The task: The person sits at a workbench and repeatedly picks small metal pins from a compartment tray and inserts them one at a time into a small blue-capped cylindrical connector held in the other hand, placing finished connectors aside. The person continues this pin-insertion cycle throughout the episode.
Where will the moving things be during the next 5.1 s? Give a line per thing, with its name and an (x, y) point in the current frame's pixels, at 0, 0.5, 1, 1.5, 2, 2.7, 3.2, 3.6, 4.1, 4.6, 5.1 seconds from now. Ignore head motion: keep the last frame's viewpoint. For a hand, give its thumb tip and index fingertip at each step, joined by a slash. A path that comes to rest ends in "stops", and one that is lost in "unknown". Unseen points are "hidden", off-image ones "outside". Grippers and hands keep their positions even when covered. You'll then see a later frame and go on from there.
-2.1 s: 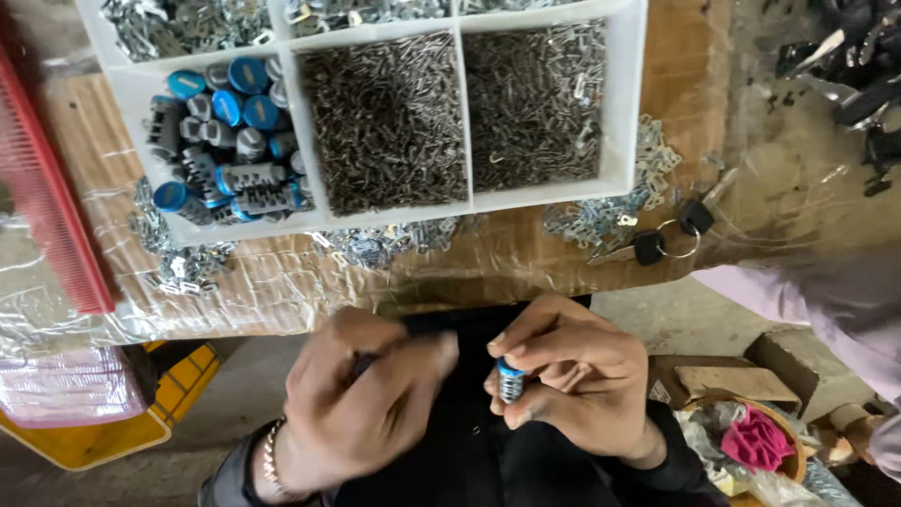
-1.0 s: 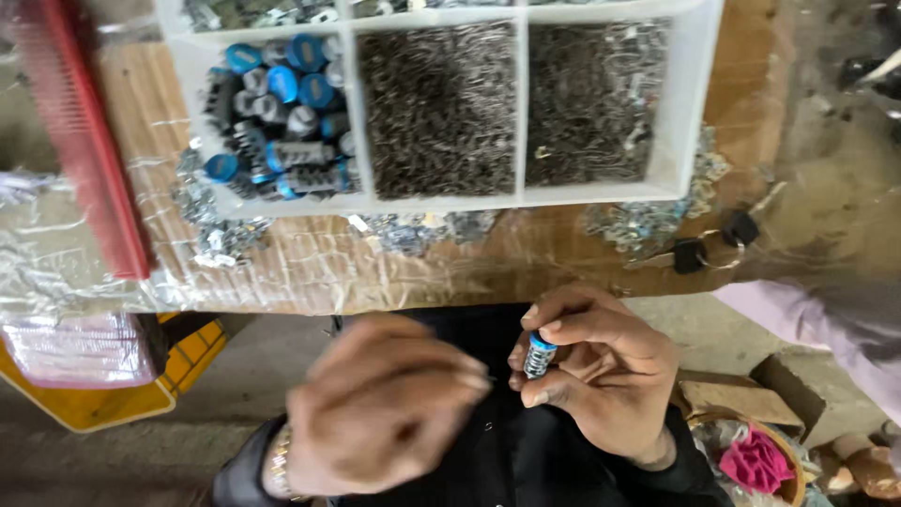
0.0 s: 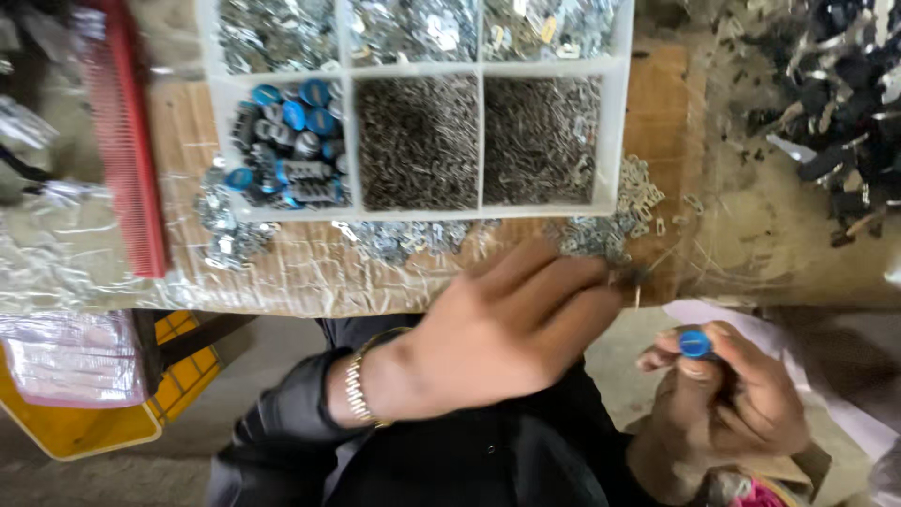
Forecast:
blue-capped lock cylinder: (693, 345) (437, 353) hidden hidden hidden hidden hidden hidden hidden hidden hidden
pair of black-headed keys on a ring: (624, 275) (370, 348) hidden hidden hidden hidden hidden hidden hidden hidden hidden
blue-capped lock cylinder: (244, 184) (244, 184) (351, 141) (479, 88) (485, 109) (486, 139) (491, 118) (493, 143) (478, 145) (488, 139) (480, 155)
left hand: (575, 329)/(580, 294) (397, 364)/(370, 353) (286, 210)/(254, 163) (396, 176)/(398, 134) (441, 153)/(424, 129) (449, 173)/(433, 144) (452, 152)/(429, 121) (456, 164)/(446, 134) (467, 153)/(442, 120) (450, 159)/(445, 127) (455, 178)/(439, 150)
right hand: (691, 353)/(706, 338) (466, 361)/(468, 335) (519, 290)/(544, 210) (515, 107)/(495, 72) (505, 128)/(502, 76) (504, 167)/(517, 111) (505, 150)/(526, 83) (513, 167)/(525, 121) (492, 162)/(506, 126) (515, 159)/(525, 114) (501, 167)/(515, 150)

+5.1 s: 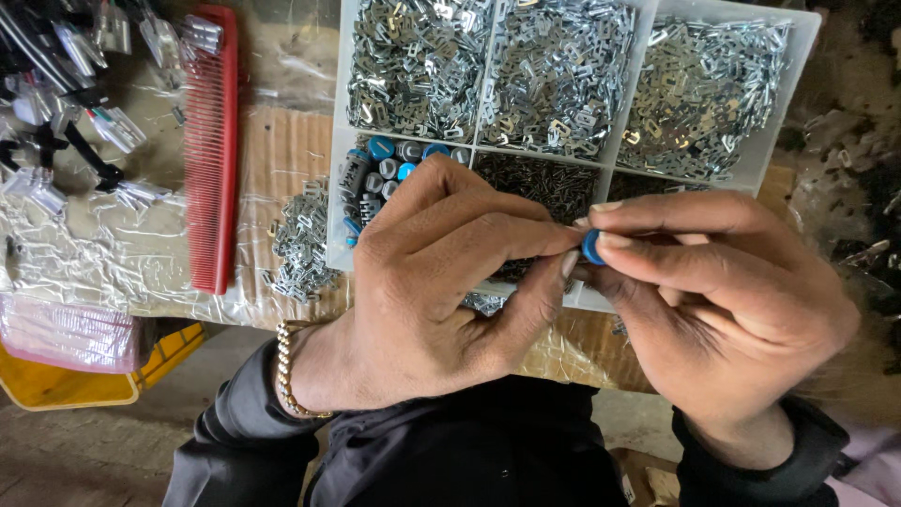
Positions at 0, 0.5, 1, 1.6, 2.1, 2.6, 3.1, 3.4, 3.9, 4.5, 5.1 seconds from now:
blue-capped lock cylinder: (593, 249) (615, 219) (597, 247) (616, 221) (605, 232) (607, 237) (613, 237) (602, 251) (628, 222) (610, 241) (614, 236)
left hand: (563, 265)/(558, 241) (567, 239)/(548, 221) (577, 255)/(559, 236) (569, 244)/(566, 222) (586, 248)/(558, 218) (571, 242)/(566, 219) (570, 259)/(565, 228) (572, 273)/(550, 259) (571, 232)/(542, 217) (588, 258)/(564, 235) (562, 247)/(577, 228)
right hand: (599, 254)/(622, 245) (612, 241)/(644, 191) (603, 265)/(633, 233) (617, 240)/(652, 187) (613, 237)/(642, 200) (613, 242)/(640, 201) (608, 254)/(642, 207) (589, 274)/(628, 242) (615, 245)/(658, 193) (606, 254)/(643, 220) (606, 249)/(645, 204)

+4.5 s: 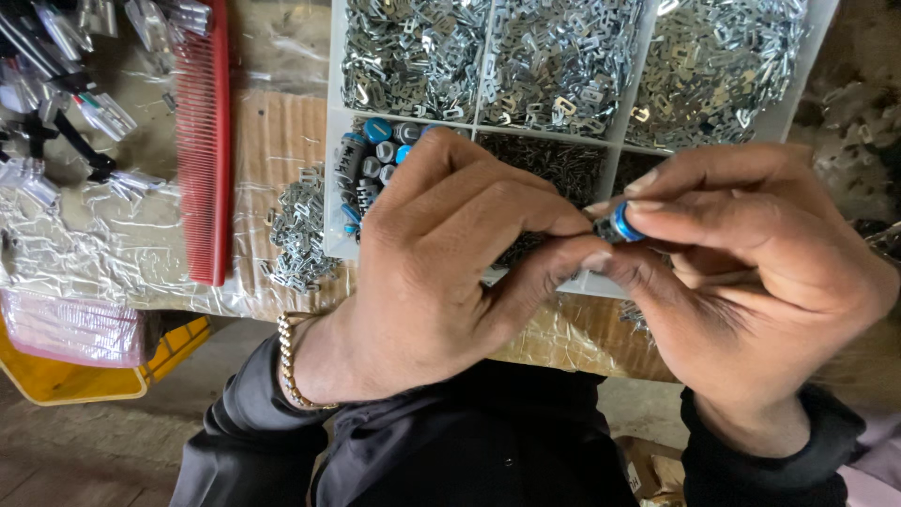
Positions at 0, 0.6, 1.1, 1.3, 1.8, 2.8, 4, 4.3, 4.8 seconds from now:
blue-capped lock cylinder: (618, 224) (622, 218) (620, 230) (602, 239) (618, 194) (629, 409) (642, 438) (614, 432) (538, 390)
left hand: (595, 241)/(570, 217) (568, 229)/(583, 208) (562, 248)/(554, 232) (573, 249)/(555, 239) (549, 200)/(559, 174) (601, 415)/(648, 402) (598, 365)/(625, 304) (509, 388)/(523, 371) (495, 420)/(506, 406)
right hand: (613, 238)/(653, 201) (614, 232)/(655, 183) (608, 239)/(652, 212) (598, 239)/(635, 225) (617, 224)/(653, 164) (628, 427)/(645, 407) (623, 460)/(671, 430) (599, 451)/(640, 414) (533, 427)/(544, 382)

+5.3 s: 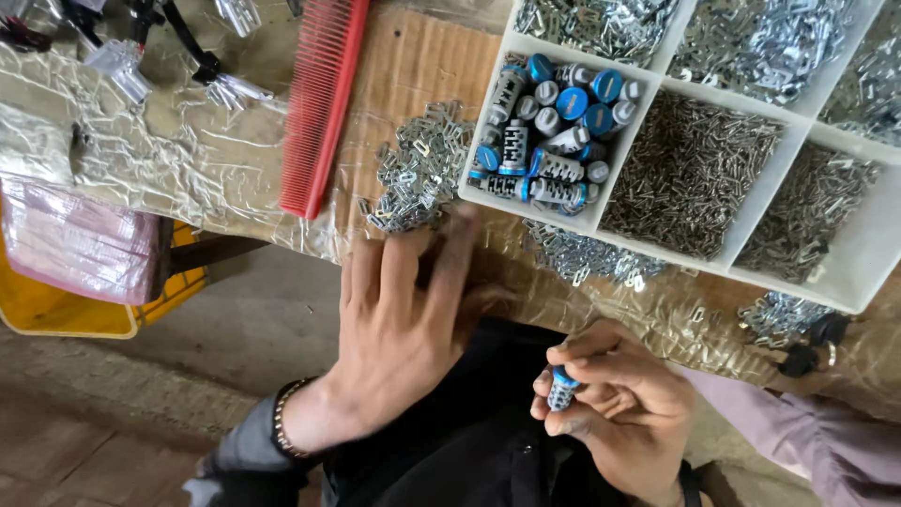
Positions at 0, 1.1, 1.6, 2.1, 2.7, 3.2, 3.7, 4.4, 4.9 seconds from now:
blue-capped lock cylinder: (562, 387) (573, 402) (624, 407) (585, 422) (610, 403) (649, 429) (616, 402) (575, 393) (597, 384)
left hand: (485, 291)/(467, 225) (442, 332)/(471, 316) (617, 419)/(634, 411) (583, 422)/(600, 389) (591, 419)/(605, 411) (640, 409)/(670, 373) (602, 426)/(618, 418) (485, 314)/(476, 267) (571, 407)/(581, 392)
right hand: (551, 414)/(574, 364) (571, 426)/(588, 389) (613, 427)/(638, 392) (581, 445)/(593, 409) (600, 423)/(627, 381) (647, 447)/(661, 408) (607, 425)/(632, 384) (573, 418)/(587, 367) (595, 410)/(616, 362)

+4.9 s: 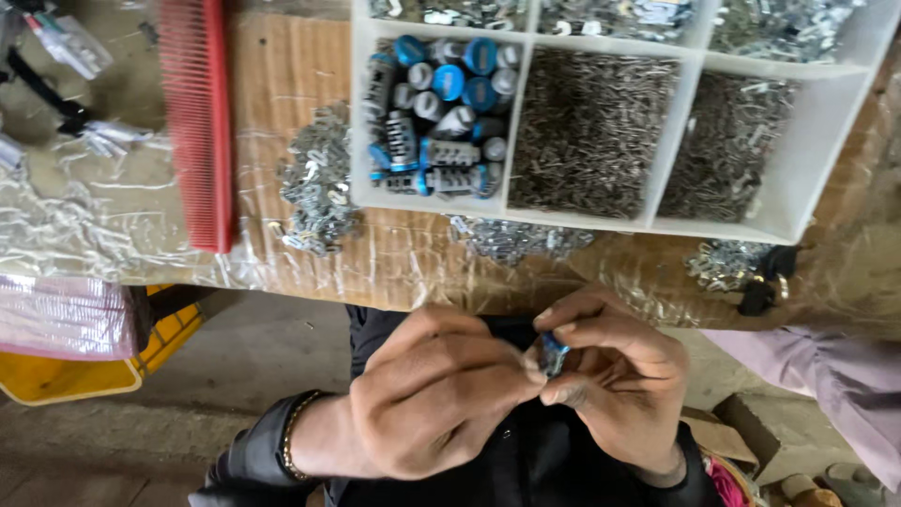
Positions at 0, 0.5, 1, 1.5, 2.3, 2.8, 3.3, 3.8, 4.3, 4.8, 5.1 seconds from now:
blue-capped lock cylinder: (552, 353) (573, 359) (589, 373) (594, 378) (553, 361) (675, 354) (789, 348) (652, 373) (514, 397) (557, 452) outside
pair of black-headed keys on a ring: (767, 280) (767, 280) (767, 280) (767, 280) (767, 280) (767, 280) (741, 348) (468, 438) (467, 457) (541, 459) outside
left hand: (520, 384)/(519, 369) (560, 390)/(572, 379) (523, 328)/(534, 287) (489, 337)/(501, 312) (507, 369)/(509, 366) (609, 411)/(610, 359) (701, 374)/(714, 334) (509, 440)/(515, 419) (457, 466)/(497, 426) (487, 480)/(487, 453) (472, 273)/(490, 214)
right hand: (554, 381)/(566, 328) (569, 388)/(579, 343) (588, 402)/(596, 346) (591, 399)/(602, 346) (551, 385)/(566, 337) (617, 402)/(635, 390) (781, 341)/(806, 338) (541, 403)/(538, 403) (525, 391)/(520, 384) (569, 458)/(574, 437) (621, 344)/(651, 279)

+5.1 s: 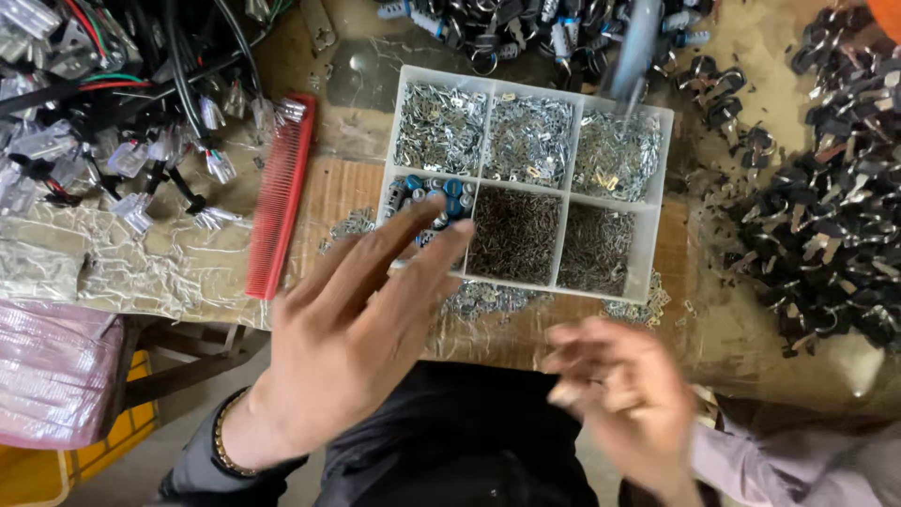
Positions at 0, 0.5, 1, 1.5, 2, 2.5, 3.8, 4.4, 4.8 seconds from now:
blue-capped lock cylinder: hidden hidden (566, 238) (570, 228) (569, 232) (571, 232) (559, 252) stops
left hand: (442, 314)/(453, 275) (436, 263)/(455, 242) (513, 241)/(514, 223) (526, 248)/(525, 230) (532, 249)/(527, 234) (530, 240)/(524, 230) (534, 257)/(536, 237) (539, 267)/(538, 245) (538, 262)/(530, 233)
right hand: (556, 400)/(573, 348) (523, 256)/(513, 211) (580, 238)/(572, 220) (565, 249)/(583, 204) (566, 252)/(587, 208) (561, 252)/(585, 205) (563, 255)/(571, 227) stops

